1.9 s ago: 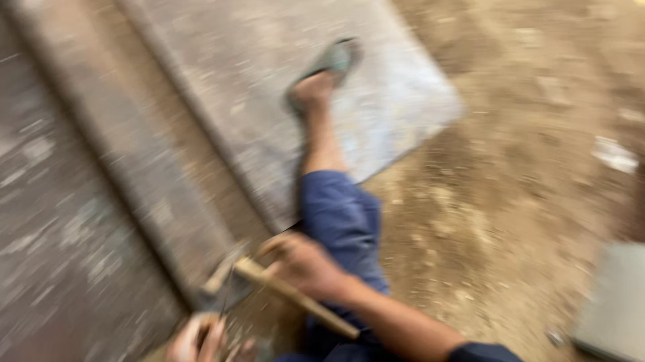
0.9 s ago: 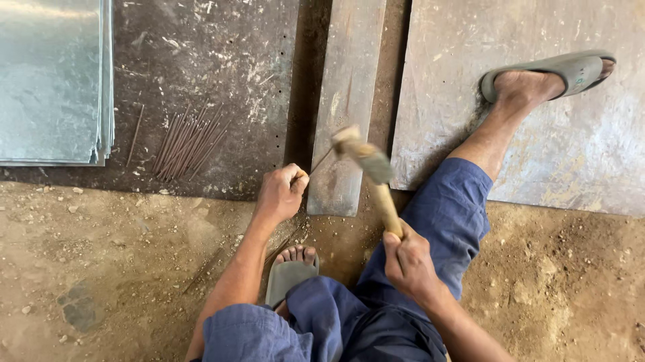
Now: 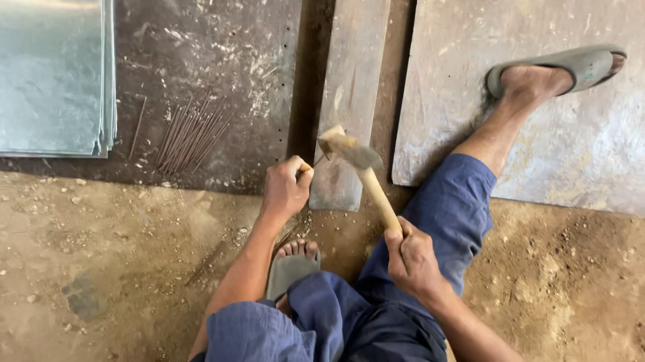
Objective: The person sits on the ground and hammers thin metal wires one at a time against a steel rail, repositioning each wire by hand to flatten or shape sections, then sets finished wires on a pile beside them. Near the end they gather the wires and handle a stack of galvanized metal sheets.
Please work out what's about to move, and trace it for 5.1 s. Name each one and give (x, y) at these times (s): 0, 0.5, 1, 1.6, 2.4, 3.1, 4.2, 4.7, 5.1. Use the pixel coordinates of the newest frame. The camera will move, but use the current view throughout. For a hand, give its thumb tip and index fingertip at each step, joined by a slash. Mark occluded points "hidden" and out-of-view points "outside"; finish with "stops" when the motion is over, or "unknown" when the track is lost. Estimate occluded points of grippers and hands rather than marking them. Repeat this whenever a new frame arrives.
wooden-handled hammer: (371, 184) (388, 174) (391, 174) (374, 184) (383, 159) (385, 160) (374, 159) (375, 156) (361, 168)
thin rusty metal wire: (319, 161) (327, 154) (329, 153) (321, 162) (324, 155) (325, 150) (321, 149) (321, 144) (314, 153)
left hand: (310, 169)/(307, 169) (313, 174)/(308, 173) (313, 176)/(308, 174) (312, 175)/(307, 173) (307, 177)/(305, 176) (306, 175)/(305, 177) (301, 163)/(302, 169) stops
right hand: (390, 220)/(391, 234) (406, 220)/(408, 241) (404, 212)/(402, 227) (394, 218)/(393, 230) (396, 201)/(400, 225) (398, 200)/(400, 219) (388, 197)/(398, 219) (391, 192)/(394, 211) (378, 205)/(389, 227)

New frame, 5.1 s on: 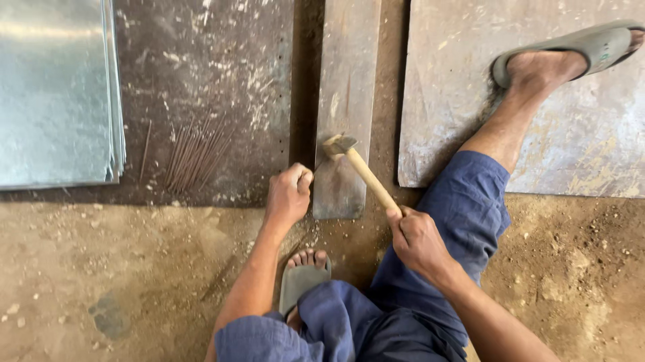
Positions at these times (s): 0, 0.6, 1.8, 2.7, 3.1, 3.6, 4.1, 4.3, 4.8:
wooden-handled hammer: (368, 177) (384, 159) (365, 182) (378, 200) (378, 203) (377, 200) (379, 203) (381, 188) (404, 163)
thin rusty metal wire: hidden hidden hidden hidden (279, 266) (240, 213) (338, 149) (327, 166) (332, 160)
left hand: (310, 173)/(309, 174) (306, 179)/(306, 179) (309, 174)/(310, 174) (261, 248)/(258, 241) (266, 278)/(261, 274) (255, 228)/(247, 222) (325, 174)/(321, 169) (314, 188)/(308, 185) (319, 183)/(314, 182)
right hand: (388, 215)/(402, 237) (402, 198)/(414, 222) (392, 224)/(406, 245) (395, 237)/(406, 259) (394, 238)/(405, 260) (394, 237)/(401, 253) (396, 236)/(406, 255) (401, 229)/(405, 251) (415, 211)/(412, 226)

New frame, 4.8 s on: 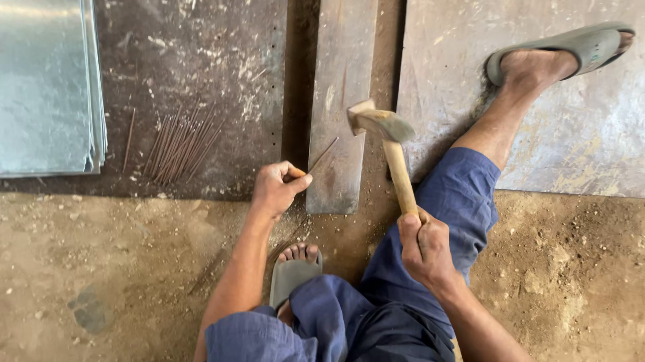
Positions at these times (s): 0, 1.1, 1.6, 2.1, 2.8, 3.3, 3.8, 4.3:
wooden-handled hammer: (395, 161) (375, 164) (396, 165) (367, 168) (392, 162) (378, 159) (374, 168) (375, 179)
right hand: (404, 209)/(401, 224) (393, 203)/(398, 218) (405, 200)/(401, 213) (390, 209)/(395, 229) (405, 201)/(404, 220) (401, 201)/(406, 228) (395, 203)/(402, 221) (395, 214)/(405, 234)

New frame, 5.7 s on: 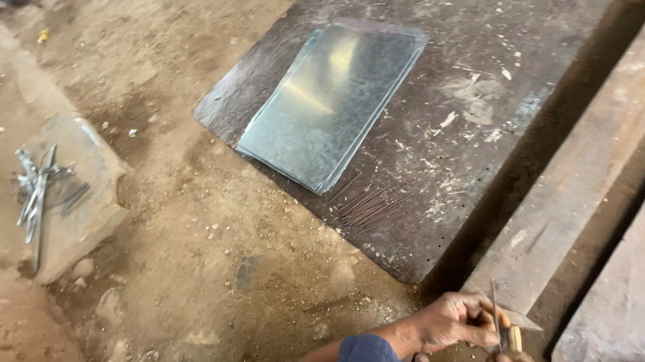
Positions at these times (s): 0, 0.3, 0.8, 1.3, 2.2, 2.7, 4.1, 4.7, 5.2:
wooden-handled hammer: (515, 339) (514, 345) outside (555, 334) (544, 340) (572, 359) (540, 338) (562, 329) (552, 351)
thin rusty metal wire: (496, 310) (478, 339) (488, 293) (490, 294) (482, 298) (492, 295) (477, 296) (484, 292) (486, 291)
left hand: (490, 330)/(493, 325) (464, 346)/(469, 343) (462, 306)/(459, 302) (464, 306)/(459, 302) (464, 308)/(459, 304) (467, 311)/(460, 305) (460, 303)/(458, 302) (459, 300)/(457, 302) (463, 299)/(458, 303)
right hand: (491, 327)/(498, 332) (517, 341)/(523, 338) outside outside outside outside outside outside outside

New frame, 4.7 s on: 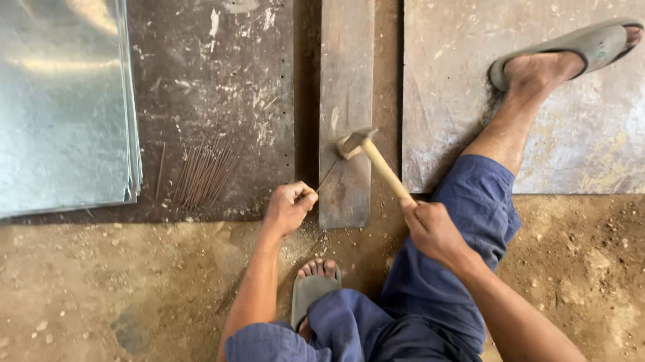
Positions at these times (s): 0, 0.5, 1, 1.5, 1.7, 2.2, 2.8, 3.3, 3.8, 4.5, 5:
wooden-handled hammer: (383, 169) (386, 190) (392, 163) (377, 163) (382, 174) (387, 169) (381, 184) (383, 189) (391, 185) (391, 187) (403, 177)
left hand: (314, 196)/(314, 199) (316, 194)/(315, 200) (316, 189)/(312, 188) (312, 189)/(309, 188) (318, 195)/(313, 192) (325, 190)/(318, 191) (326, 191)/(319, 192) (328, 194)/(319, 194) (328, 198)/(319, 197) (319, 203)/(317, 204) (320, 197)/(318, 197)
right hand: (403, 210)/(414, 231) (404, 218)/(411, 233) (406, 217)/(403, 209) (402, 194)/(399, 191) (402, 210)/(403, 211) (406, 207)/(413, 228) (403, 223)/(412, 244) (409, 224)/(414, 239) (410, 223)/(412, 240) (409, 221)/(420, 244) (416, 217)/(415, 237)

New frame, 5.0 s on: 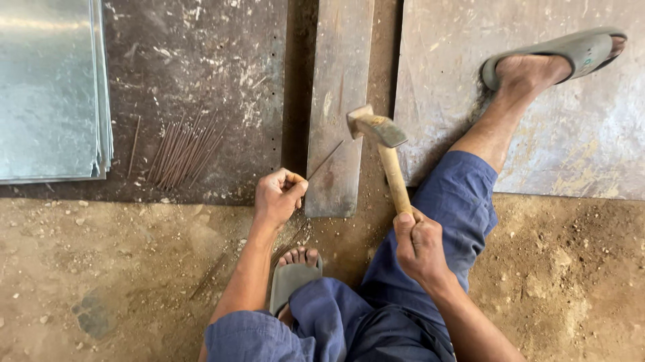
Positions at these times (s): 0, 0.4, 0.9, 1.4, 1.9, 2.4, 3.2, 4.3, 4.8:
wooden-handled hammer: (392, 169) (381, 176) (389, 177) (365, 188) (359, 202) (377, 185) (366, 184) (359, 199) (361, 189)
thin rusty metal wire: (324, 161) (325, 164) (326, 163) (318, 170) (326, 162) (316, 178) (316, 171) (314, 175) (314, 177)
left hand: (306, 184)/(304, 184) (306, 186)/(304, 185) (306, 185)/(303, 187) (306, 185)/(303, 185) (305, 186)/(302, 187) (294, 197)/(292, 199) (307, 186)/(302, 183) stops
right hand: (402, 210)/(400, 229) (399, 216)/(400, 229) (403, 218)/(402, 238) (388, 226)/(398, 248) (383, 233)/(395, 252) (396, 220)/(401, 239) (390, 221)/(396, 245) (383, 233)/(387, 245) (382, 227)/(394, 250)

